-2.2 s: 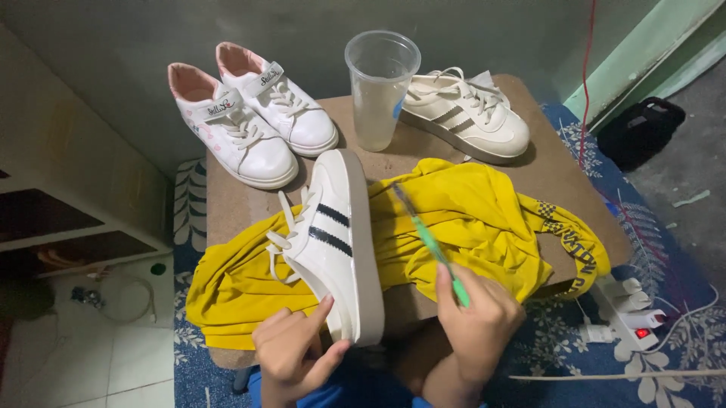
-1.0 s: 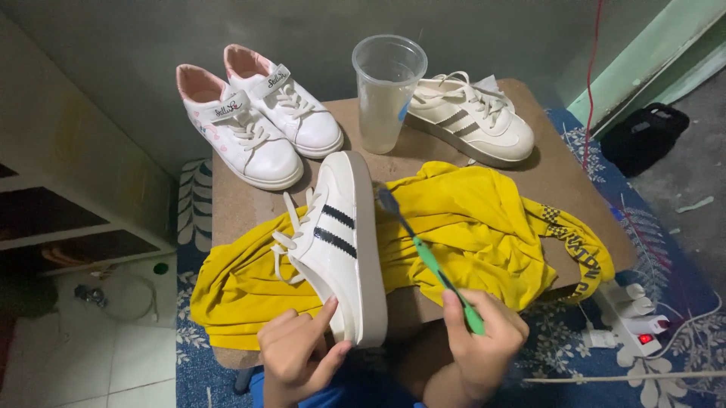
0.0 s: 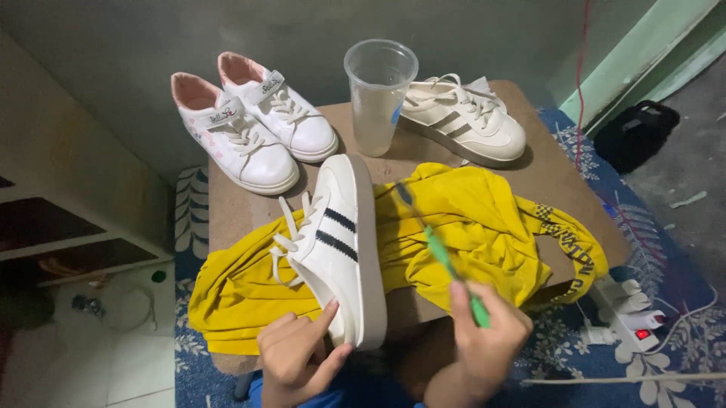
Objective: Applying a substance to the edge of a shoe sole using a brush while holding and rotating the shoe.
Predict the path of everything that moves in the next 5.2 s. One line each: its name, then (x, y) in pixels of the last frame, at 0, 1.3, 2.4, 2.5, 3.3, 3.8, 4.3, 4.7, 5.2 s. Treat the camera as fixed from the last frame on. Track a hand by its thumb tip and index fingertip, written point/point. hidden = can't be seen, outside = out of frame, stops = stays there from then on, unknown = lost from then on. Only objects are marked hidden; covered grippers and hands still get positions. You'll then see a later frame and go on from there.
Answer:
green and black toothbrush: (441, 253) (436, 260) (424, 268) (407, 255) (413, 259) (422, 252) (437, 253) (441, 247) (412, 256)
right hand: (453, 283)/(457, 290) (452, 292)/(456, 298) (437, 301)/(445, 302) (425, 287)/(434, 288) (428, 294)/(438, 294) (434, 284)/(442, 287) (442, 287)/(451, 288) (447, 278)/(454, 282) (427, 286)/(433, 283)

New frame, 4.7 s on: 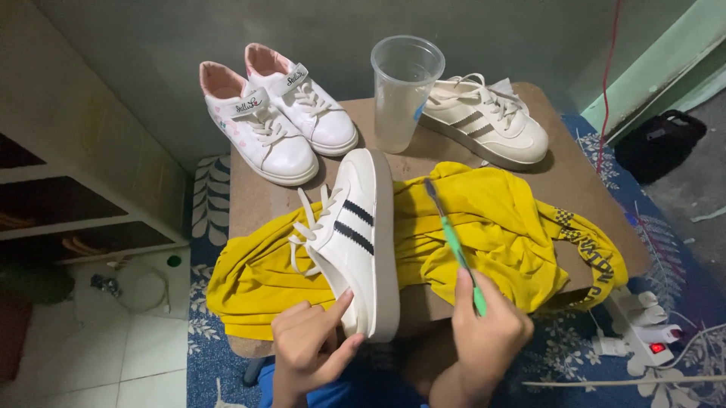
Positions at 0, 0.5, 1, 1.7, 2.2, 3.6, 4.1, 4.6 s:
white sneaker with black stripes: (357, 241) (349, 240) (351, 241) (351, 238) (351, 239) hidden hidden (332, 304)
green and black toothbrush: (455, 244) (426, 250) (415, 257) (412, 263) (428, 239) hidden hidden hidden
right hand: (459, 274)/(466, 279) (440, 281)/(446, 279) (440, 281)/(441, 276) (437, 280)/(438, 277) (445, 270)/(452, 265) unknown

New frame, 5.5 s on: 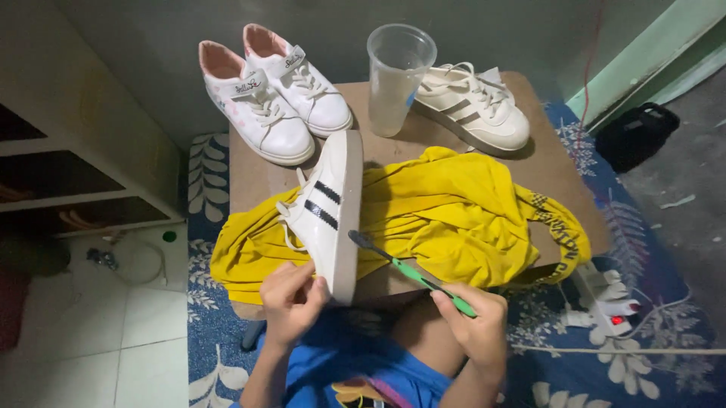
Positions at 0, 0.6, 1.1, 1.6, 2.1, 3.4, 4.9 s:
white sneaker with black stripes: (328, 214) (344, 236) (320, 246) (327, 249) (328, 247) (327, 249) (334, 247)
green and black toothbrush: (411, 272) (420, 229) (392, 286) (405, 284) (399, 283) (430, 255) (412, 263)
left hand: (326, 279)/(328, 272) (343, 300)/(334, 306) (318, 314)/(317, 309) (331, 314)/(317, 338) (332, 313)/(324, 327) (333, 314)/(326, 325) (339, 316)/(322, 337)
right hand: (436, 289)/(439, 291) (444, 255)/(448, 251) (420, 298)/(423, 294) (430, 303)/(432, 300) (427, 293)/(430, 292) (443, 283)/(450, 283) (431, 287)/(438, 284)

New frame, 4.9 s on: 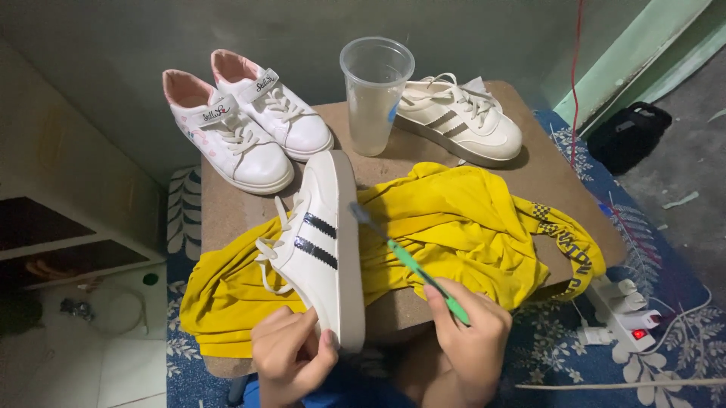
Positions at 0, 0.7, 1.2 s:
green and black toothbrush: (410, 262) (428, 241) (417, 252)
right hand: (430, 287)/(437, 283) (439, 273)/(449, 273) (426, 285)/(435, 280)

